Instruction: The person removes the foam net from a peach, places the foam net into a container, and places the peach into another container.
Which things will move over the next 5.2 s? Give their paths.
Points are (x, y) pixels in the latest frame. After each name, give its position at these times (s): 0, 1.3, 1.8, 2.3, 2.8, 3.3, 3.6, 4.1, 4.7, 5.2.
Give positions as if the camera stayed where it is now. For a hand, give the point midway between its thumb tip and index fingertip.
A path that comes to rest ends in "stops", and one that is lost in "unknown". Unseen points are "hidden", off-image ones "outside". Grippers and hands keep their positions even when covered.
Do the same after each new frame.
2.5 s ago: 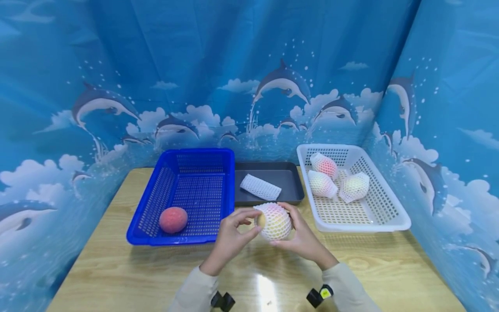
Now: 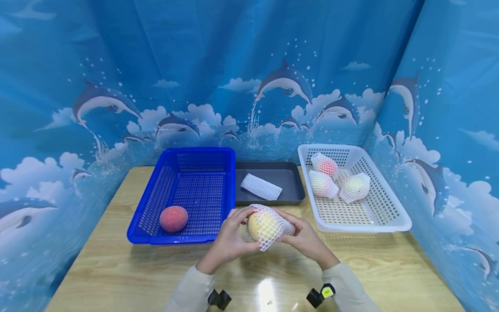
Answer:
yellow peach: (263, 225) (251, 214) (243, 211) (229, 207) (206, 197) (185, 184) (177, 177) (177, 181) (177, 190) (179, 197)
white foam net: (271, 226) (271, 219) (273, 218) (275, 207) (275, 190) (272, 182) (271, 179) (269, 182) stops
left hand: (260, 228) (251, 215) (241, 210) (225, 204) (203, 193) (182, 179) (175, 174) (176, 180) (176, 189) (178, 193)
right hand: (275, 223) (282, 219) (286, 216) (291, 207) (288, 193) (285, 184) (282, 181) (280, 184) stops

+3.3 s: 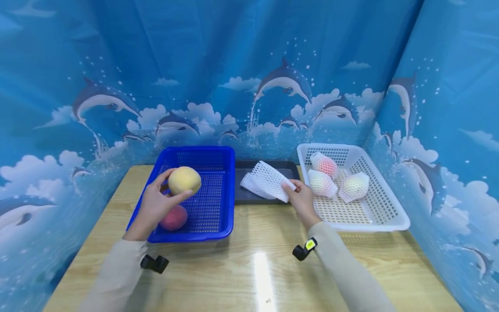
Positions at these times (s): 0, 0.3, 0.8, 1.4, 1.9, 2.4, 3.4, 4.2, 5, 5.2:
yellow peach: (185, 182) (176, 175) (176, 179) (177, 189) (178, 195) stops
white foam net: (271, 181) (270, 178) (269, 181) (267, 183) (266, 182) (265, 182) (274, 174) (288, 176) stops
left hand: (182, 178) (175, 172) (176, 179) (176, 187) (177, 192) (177, 191) (177, 189) (183, 180) (208, 184) (221, 190)
right hand: (284, 183) (281, 180) (279, 183) (277, 185) (277, 184) (276, 184) (279, 169) (319, 165) (326, 178) (324, 178)

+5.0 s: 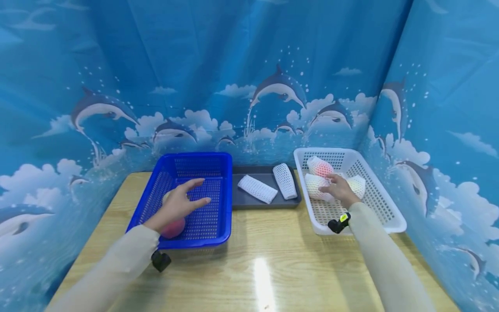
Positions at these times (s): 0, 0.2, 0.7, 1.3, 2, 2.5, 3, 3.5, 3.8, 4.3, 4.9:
cream and pink peach: (318, 187) (318, 187) (318, 186) (316, 185) (317, 182) (319, 176) (317, 175) (299, 194) (287, 208) (274, 226) (272, 229)
white foam net: (318, 187) (318, 187) (317, 186) (315, 185) (317, 182) (318, 175) (316, 174) (298, 193) (286, 208) (274, 226) (272, 228)
left hand: (205, 190) (218, 196) (235, 210) (246, 217) (247, 216) (246, 215) (247, 215) (251, 218) (256, 223) (263, 234) (260, 237)
right hand: (323, 182) (321, 181) (318, 184) (316, 184) (319, 181) (321, 172) (319, 172) (303, 192) (290, 209) (276, 226) (275, 229)

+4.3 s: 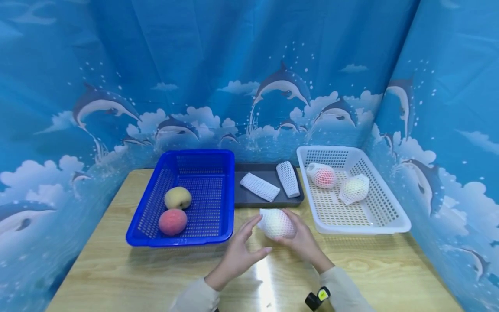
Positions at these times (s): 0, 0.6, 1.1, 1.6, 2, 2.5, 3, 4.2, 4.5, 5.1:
left hand: (266, 232) (263, 235) (261, 232) (260, 232) (260, 232) (260, 233) (260, 233) (256, 226) (252, 223) (248, 225)

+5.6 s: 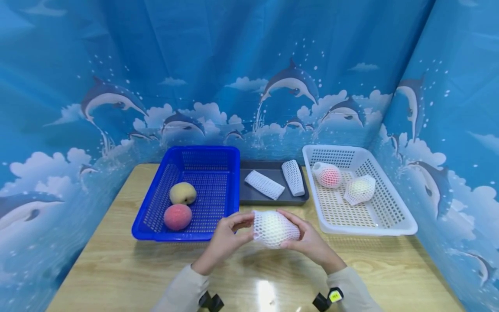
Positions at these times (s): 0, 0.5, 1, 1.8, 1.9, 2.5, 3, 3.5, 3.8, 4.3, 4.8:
cream and pink peach: (273, 229) (269, 228) (268, 229) (263, 230) (262, 229) (260, 227) (257, 224) (252, 221) (249, 217) (240, 213) (226, 206)
white foam net: (274, 229) (272, 228) (272, 229) (268, 230) (268, 229) (267, 226) (267, 223) (269, 220) (271, 218) (275, 216) (276, 205)
left hand: (255, 225) (255, 227) (257, 229) (260, 232) (259, 231) (255, 228) (249, 224) (249, 221) (247, 218) (237, 213) (222, 203)
right hand: (278, 226) (279, 226) (279, 229) (278, 229) (278, 227) (282, 224) (285, 220) (286, 219) (287, 218) (289, 216) (292, 207)

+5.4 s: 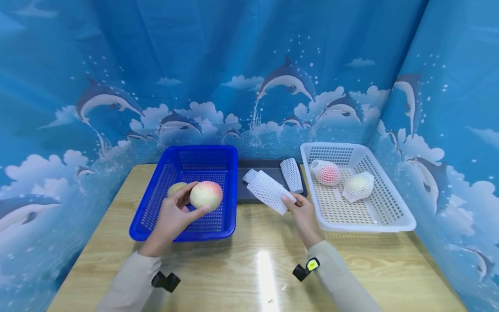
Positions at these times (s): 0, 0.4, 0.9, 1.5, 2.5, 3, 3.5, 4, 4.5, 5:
cream and pink peach: (206, 196) (197, 194) (191, 194) (189, 187) (179, 160) (177, 167) (205, 179) (205, 179) (204, 190) (203, 191)
white foam net: (270, 192) (275, 178) (272, 178) (272, 181) stops
left hand: (203, 194) (195, 190) (189, 188) (186, 180) (174, 152) (173, 161) unknown
right hand: (285, 195) (285, 185) (283, 182) (284, 185) (282, 188) (283, 186) (282, 188) (281, 188) (281, 188) (278, 181)

